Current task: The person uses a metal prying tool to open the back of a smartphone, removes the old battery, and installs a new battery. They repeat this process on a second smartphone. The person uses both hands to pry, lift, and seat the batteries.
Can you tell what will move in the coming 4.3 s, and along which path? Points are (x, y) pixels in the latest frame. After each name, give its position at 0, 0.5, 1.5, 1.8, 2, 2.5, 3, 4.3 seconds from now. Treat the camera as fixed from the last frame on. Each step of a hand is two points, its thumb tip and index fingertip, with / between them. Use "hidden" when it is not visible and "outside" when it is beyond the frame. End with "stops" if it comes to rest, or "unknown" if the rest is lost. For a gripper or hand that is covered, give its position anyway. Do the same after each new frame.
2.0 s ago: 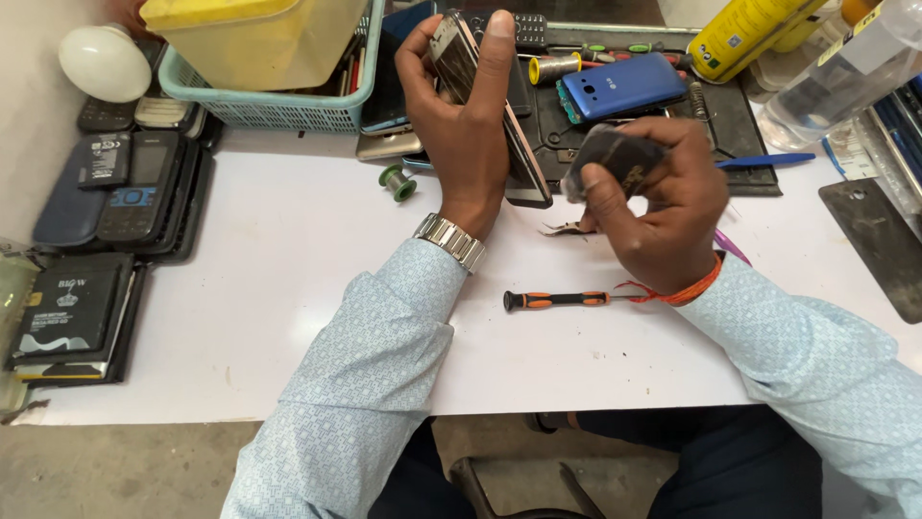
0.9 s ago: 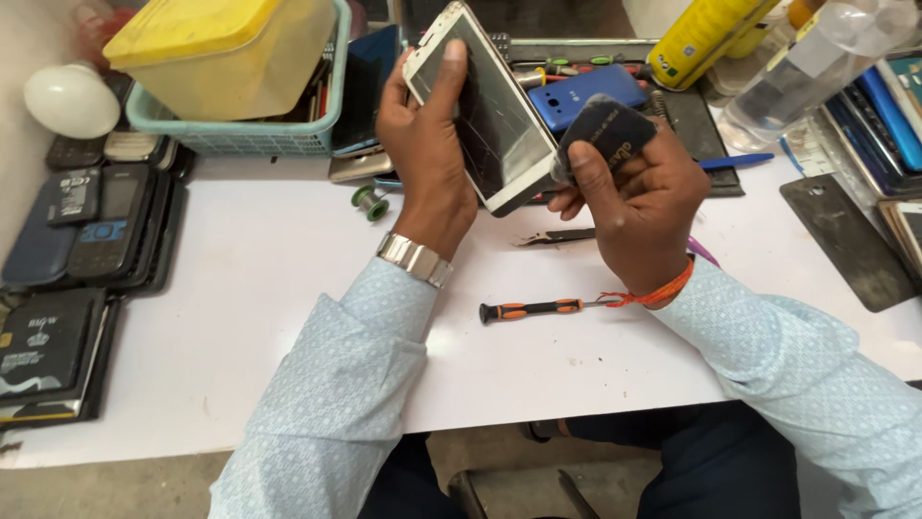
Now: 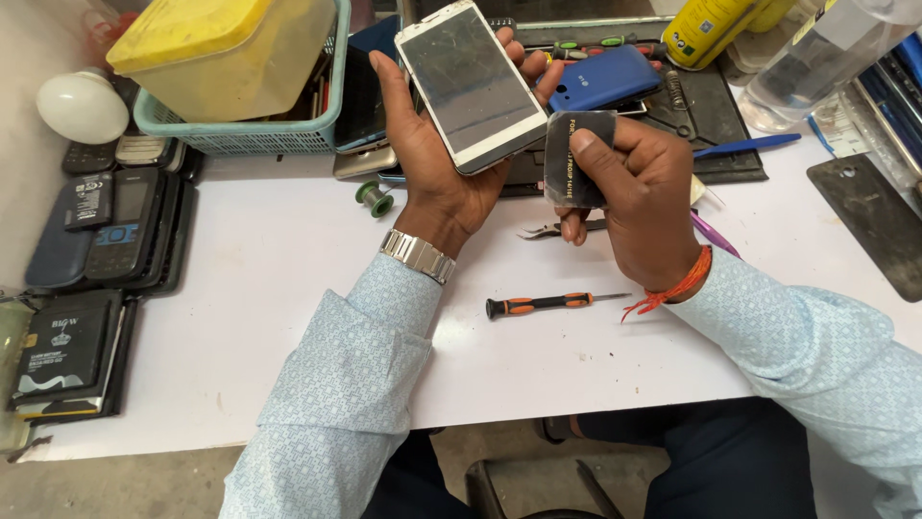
white smartphone with cracked screen: (473, 87) (472, 88) (476, 94) (454, 90) (465, 90) (474, 93) (475, 95) (468, 98)
left hand: (372, 68)/(495, 32) (376, 68)/(495, 31) (407, 65)/(504, 35) (383, 64)/(478, 35) (390, 69)/(485, 34) (395, 76)/(489, 40) (396, 75)/(488, 41) (411, 86)/(504, 62)
right hand: (579, 134)/(558, 167) (588, 129)/(570, 162) (580, 126)/(567, 152) (560, 144)/(548, 166) (563, 142)/(549, 171) (587, 120)/(566, 149) (585, 118)/(568, 149) (584, 126)/(557, 148)

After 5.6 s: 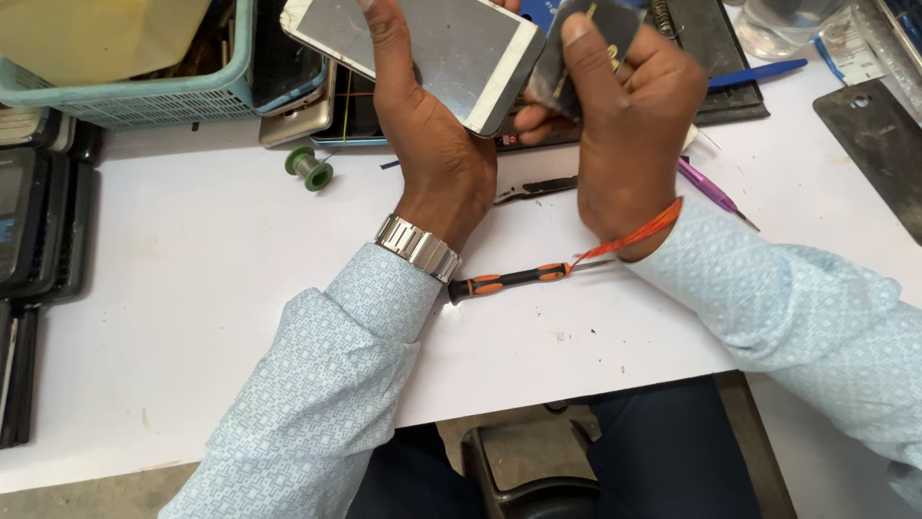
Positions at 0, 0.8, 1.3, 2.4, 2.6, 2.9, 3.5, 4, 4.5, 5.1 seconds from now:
white smartphone with cracked screen: (421, 43) (428, 43) (429, 49) (426, 44) (413, 43) (440, 41) (484, 76) (485, 86) (460, 62) (474, 79)
thin black prying card: (583, 55) (567, 71) (555, 91) (562, 82) (575, 61) (565, 86) (573, 95) (588, 52) (559, 80) (563, 88)
left hand: (376, 26)/outside (375, 31)/outside (365, 31)/(432, 2) (320, 31)/outside (308, 16)/outside (375, 1)/outside (486, 40)/(508, 29) (462, 41)/(524, 28) (385, 25)/(460, 17) (427, 38)/(486, 66)
right hand: (581, 19)/(552, 47) (563, 44)/(540, 68) (545, 63)/(524, 100) (560, 49)/(537, 68) (562, 48)/(557, 38) (542, 74)/(564, 19) (569, 56)/(568, 36) (598, 26)/outside (556, 56)/(550, 21) (557, 73)/outside

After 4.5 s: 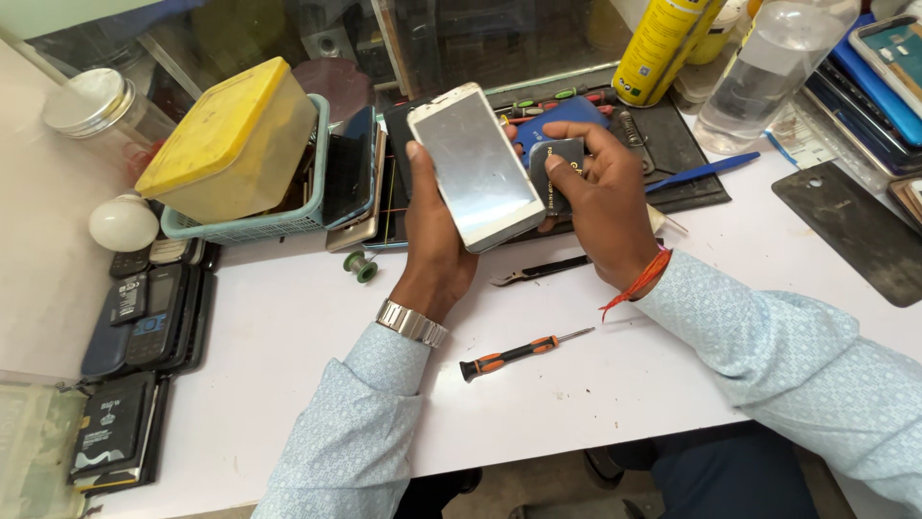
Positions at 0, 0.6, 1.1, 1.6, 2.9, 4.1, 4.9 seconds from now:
white smartphone with cracked screen: (475, 167) (488, 179) (501, 187) (508, 177) (523, 188) (537, 191) (540, 186)
thin black prying card: (558, 174) (554, 184) (561, 184) (565, 179) (577, 163) (579, 142) (586, 140)
left hand: (415, 150)/(475, 133) (448, 154)/(499, 167) (500, 163)/(505, 164) (559, 220)/(469, 103) (551, 245)/(500, 110) (545, 254)/(523, 130) (546, 254)/(526, 129)
right hand: (551, 158)/(545, 131) (547, 174)/(558, 120) (545, 165)/(535, 139) (537, 168)/(534, 141) (558, 189)/(528, 103) (588, 184)/(543, 108) (609, 180)/(550, 107)

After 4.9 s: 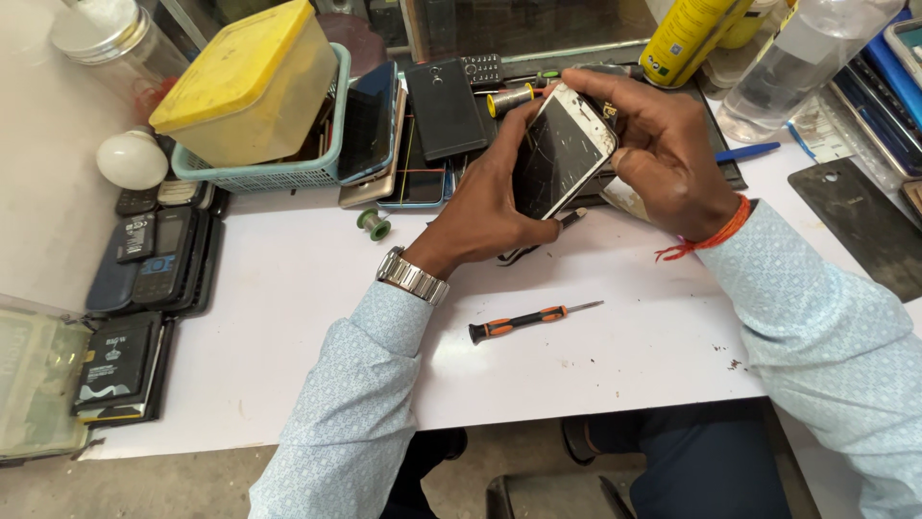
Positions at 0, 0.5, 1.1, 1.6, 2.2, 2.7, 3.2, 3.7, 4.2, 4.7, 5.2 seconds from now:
white smartphone with cracked screen: (556, 163) (551, 165) (546, 167) (540, 168) (551, 156) (537, 159) (529, 165) (475, 148) stops
thin black prying card: (608, 118) (604, 121) (589, 138) (594, 131) (592, 124) (579, 124) (578, 125) (558, 151) (534, 158) (557, 188) (522, 183)
left hand: (555, 232)/(547, 103) (572, 218)/(548, 99) (582, 205)/(539, 88) (569, 212)/(534, 80) (593, 199)/(537, 64) (582, 210)/(536, 73) (583, 196)/(524, 71) (476, 104)/(451, 87) (454, 103)/(436, 100) (461, 102)/(444, 103) (466, 103)/(446, 104)
right hand: (627, 162)/(575, 81) (627, 167)/(572, 81) (596, 187)/(561, 81) (595, 195)/(569, 84) (601, 175)/(571, 79) (591, 171)/(562, 78) (579, 159)/(558, 82) (559, 150)/(561, 103) (550, 158)/(537, 138) (537, 179)/(544, 171) (537, 192)/(538, 178)

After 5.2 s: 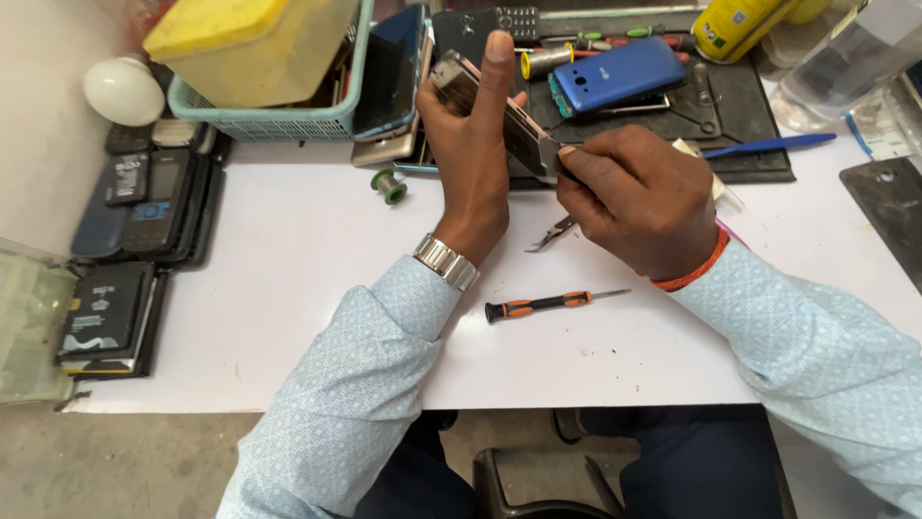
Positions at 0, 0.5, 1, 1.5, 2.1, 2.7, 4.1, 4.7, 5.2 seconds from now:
white smartphone with cracked screen: (501, 118) (511, 125) (512, 132) (510, 136) (498, 134) (497, 135) (484, 128) stops
thin black prying card: (550, 157) (540, 169) (553, 176) (571, 206) (561, 213) (558, 204) (555, 183) (556, 178) (563, 168)
left hand: (499, 62)/(472, 63) (513, 73)/(482, 86) (513, 86)/(485, 100) (495, 87)/(482, 93) (446, 84)/(460, 94) (460, 80)/(453, 88) (476, 78)/(433, 91) (508, 80)/(444, 85) (507, 75)/(443, 84)
right hand: (564, 168)/(570, 153) (554, 192)/(557, 169) (562, 199)/(562, 171) (579, 209)/(582, 192) (588, 214)/(574, 205) (583, 208)/(568, 197) (557, 193)/(558, 168) (559, 192)/(563, 159) (564, 174)/(571, 159)

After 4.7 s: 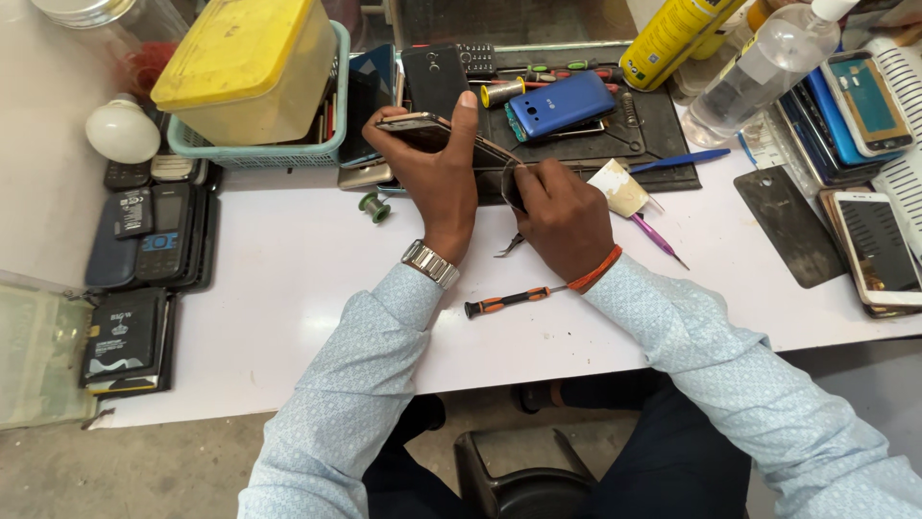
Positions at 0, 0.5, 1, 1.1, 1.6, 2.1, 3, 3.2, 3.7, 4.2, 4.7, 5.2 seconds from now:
thin black prying card: (513, 186) (519, 177) (533, 173) (552, 166) (527, 187) (513, 193) (510, 181) (537, 179) (518, 177) (505, 171) (508, 167) (503, 159)
left hand: (467, 104)/(410, 107) (466, 100)/(409, 107) (478, 108)/(419, 105) (463, 98)/(413, 103) (447, 96)/(409, 110) (448, 99)/(409, 111) (457, 106)/(407, 110) (452, 107)/(406, 109) (470, 106)/(395, 83) (450, 110)/(405, 99) (458, 103)/(409, 96) (487, 104)/(409, 73)
right hand: (516, 197)/(518, 169) (519, 182)/(525, 170) (527, 161)/(530, 157) (532, 158)/(538, 154) (517, 186)/(520, 174) (511, 198)/(514, 174) (522, 186)/(517, 163) (509, 181)/(524, 155) (524, 184)/(522, 164) (515, 188)/(513, 163) (521, 182)/(519, 161) (511, 170)/(510, 156)

